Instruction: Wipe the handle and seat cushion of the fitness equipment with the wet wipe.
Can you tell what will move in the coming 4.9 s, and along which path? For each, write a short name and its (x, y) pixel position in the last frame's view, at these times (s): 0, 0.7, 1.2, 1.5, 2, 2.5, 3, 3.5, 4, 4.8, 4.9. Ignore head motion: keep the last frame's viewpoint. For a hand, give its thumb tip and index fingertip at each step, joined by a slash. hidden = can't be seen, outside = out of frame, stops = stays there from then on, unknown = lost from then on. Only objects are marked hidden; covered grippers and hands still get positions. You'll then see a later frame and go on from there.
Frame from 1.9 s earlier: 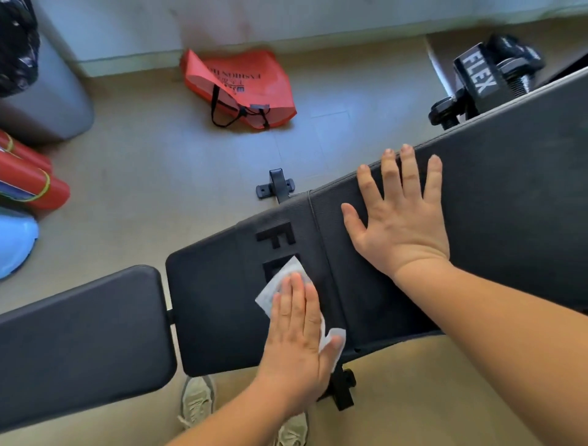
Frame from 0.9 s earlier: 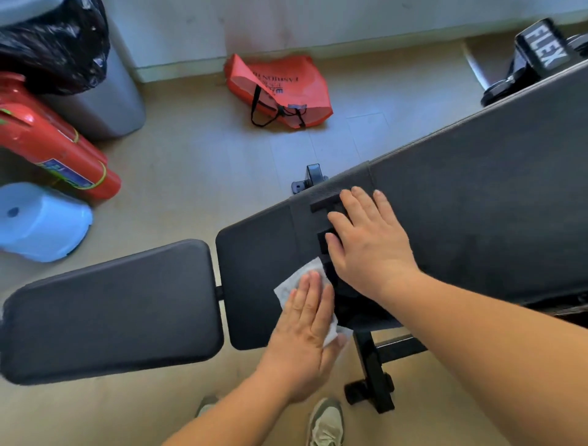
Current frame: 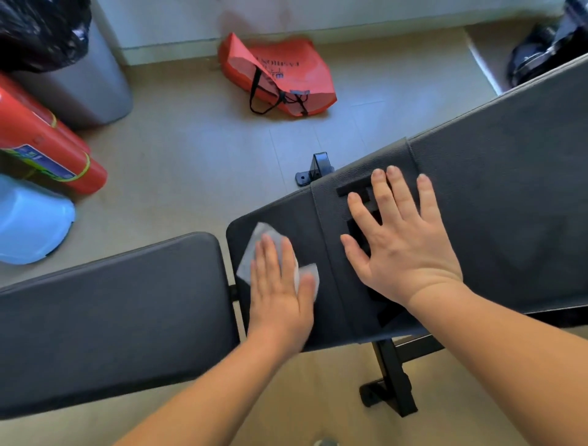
white wet wipe: (267, 259) (256, 321) (185, 294) (145, 295) (16, 331) (185, 247) (53, 352) (164, 319) (160, 295) hidden hidden
left hand: (309, 275)/(283, 240) (259, 314)/(284, 318) (226, 334)/(215, 284) (157, 292)/(142, 245) (44, 360)/(20, 301) (223, 282)/(209, 240) (92, 391)/(101, 335) (192, 368)/(196, 319) (158, 276)/(147, 231) unknown
right hand: (349, 235)/(360, 192) (349, 237)/(365, 195) (234, 285)/(251, 252) (230, 289)/(255, 252) (224, 292)/(252, 253) (232, 286)/(251, 250) (195, 305)/(209, 292) (183, 343)/(181, 333) (196, 301)/(202, 284) unknown

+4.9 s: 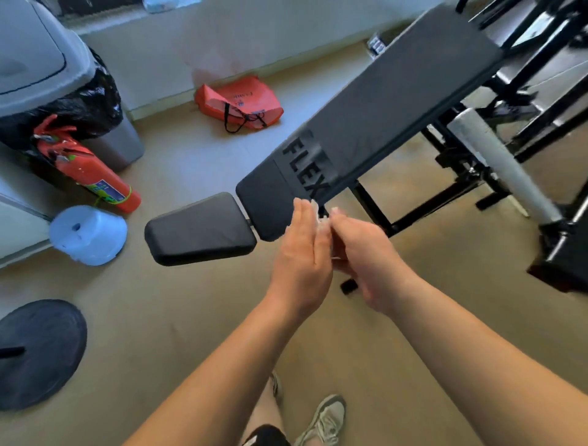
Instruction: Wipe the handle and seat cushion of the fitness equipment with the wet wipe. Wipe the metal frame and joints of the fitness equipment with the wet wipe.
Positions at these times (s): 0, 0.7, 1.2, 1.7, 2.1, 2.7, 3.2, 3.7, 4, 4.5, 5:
white wet wipe: (320, 218) (539, 234) outside (579, 255) outside (572, 222) outside outside outside outside outside
left hand: (323, 228)/(305, 200) (548, 223)/(521, 221) outside/(577, 242) (537, 233)/(489, 238) outside/(559, 249) outside/(534, 239) outside/(570, 203) outside outside outside outside
right hand: (329, 216)/(305, 232) (569, 195)/(559, 199) outside outside outside outside outside/(586, 179) outside outside outside outside

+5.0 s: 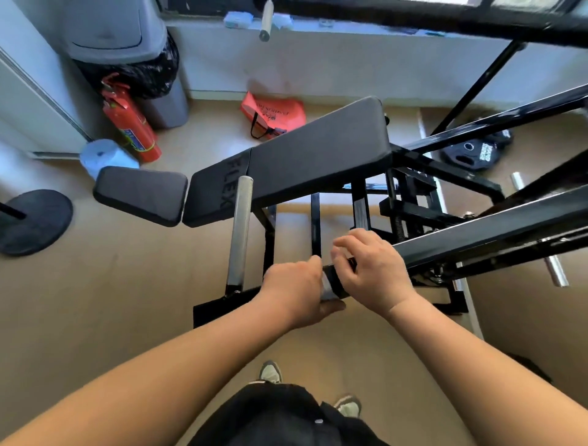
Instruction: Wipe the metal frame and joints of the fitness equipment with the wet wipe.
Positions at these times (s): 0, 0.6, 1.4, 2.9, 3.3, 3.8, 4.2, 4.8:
white wet wipe: (327, 286) (352, 278) (384, 268) (480, 242) (493, 240) (545, 224) (543, 207) (559, 219)
left hand: (343, 300)/(315, 271) (431, 268)/(394, 244) (399, 281)/(374, 252) (500, 240)/(456, 233) (509, 243)/(477, 213) (561, 223)/(527, 194) (561, 241)/(539, 198) (573, 223)/(543, 195)
right hand: (336, 246)/(337, 249) (405, 228)/(417, 246) (450, 213)/(459, 227) (530, 192)/(533, 211) (530, 194)/(533, 213) (579, 184)/(577, 200) outside/(578, 196) outside

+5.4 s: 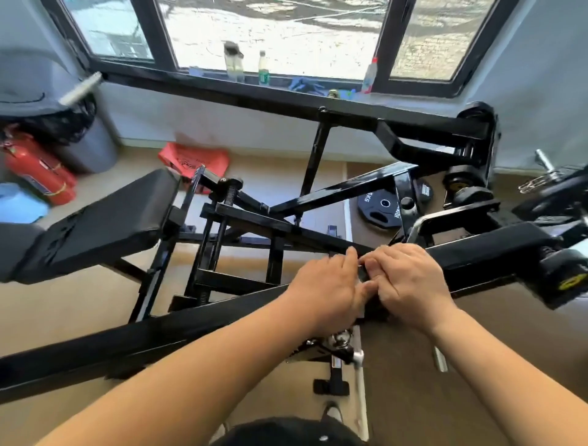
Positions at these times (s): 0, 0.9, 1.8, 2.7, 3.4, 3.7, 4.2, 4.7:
white wet wipe: (285, 318) (388, 292) (435, 258) (527, 240) (523, 239) (493, 204) (476, 193) (452, 214)
left hand: (373, 282)/(353, 244) (405, 290)/(371, 263) (425, 277)/(448, 237) (536, 252)/(548, 219) (513, 254)/(516, 223) (497, 188)/(490, 187) (495, 212)/(474, 195) (454, 221)/(453, 216)
right hand: (370, 258)/(367, 264) (455, 242)/(450, 242) (501, 230)/(490, 233) (558, 208)/(543, 197) (542, 211)/(525, 217) (519, 195)/(514, 216) (506, 202)/(505, 204) (506, 202)/(500, 219)

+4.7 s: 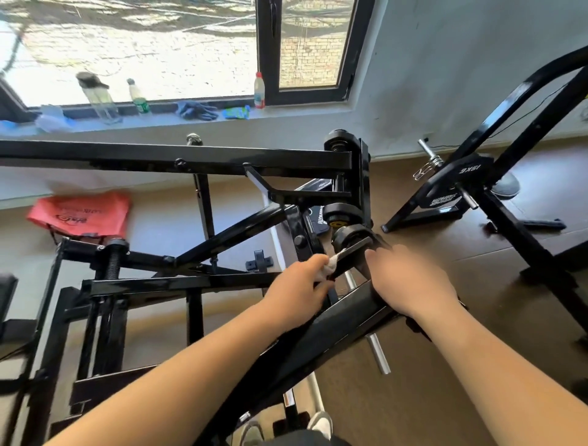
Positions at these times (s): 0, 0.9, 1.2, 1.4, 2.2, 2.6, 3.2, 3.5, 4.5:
white wet wipe: (328, 267) (326, 263) (302, 277) (319, 268) (346, 252) (336, 259) (346, 183) (376, 236) (435, 217)
left hand: (330, 275)/(330, 268) (328, 266)/(328, 279) (315, 289)/(309, 291) (320, 282)/(320, 285) (346, 259)/(338, 272) (338, 268)/(324, 275) (345, 196)/(341, 218) (375, 244)/(380, 231) (439, 214)/(434, 218)
right hand: (371, 248)/(375, 258) (364, 254)/(377, 265) (364, 253)/(376, 258) (365, 254)/(378, 264) (372, 251)/(381, 266) (371, 250)/(380, 261) (392, 244)/(391, 235) (412, 244)/(404, 234) (448, 216)/(444, 217)

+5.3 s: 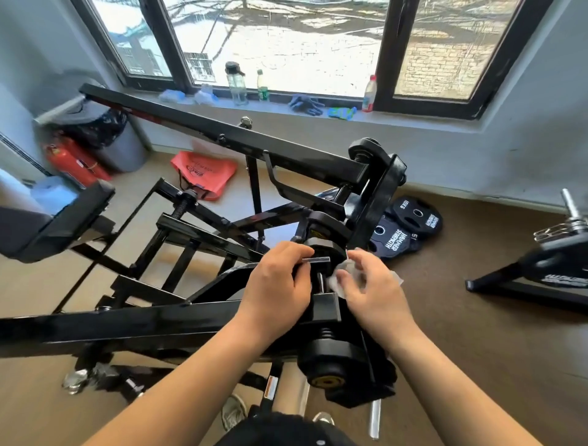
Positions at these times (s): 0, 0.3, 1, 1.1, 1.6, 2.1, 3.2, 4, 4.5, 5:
white wet wipe: (354, 278) (340, 271) (391, 356) (391, 348) (378, 364) (358, 327) (352, 281) (336, 243) (328, 243) (324, 236)
left hand: (306, 263)/(313, 251) (306, 265)/(314, 256) (318, 269)/(319, 251) (318, 270)/(320, 253) (316, 274)/(324, 256) (313, 273)/(325, 252) (304, 266)/(316, 242) (288, 262)/(277, 246) (289, 262)/(281, 242) (272, 259)/(278, 235)
right hand: (340, 272)/(348, 249) (339, 276)/(354, 249) (366, 378)/(366, 330) (361, 356)/(362, 315) (357, 377)/(360, 342) (350, 320)/(355, 296) (348, 281)/(368, 256) (313, 254)/(320, 227) (299, 261)/(302, 237) (298, 263)/(295, 239)

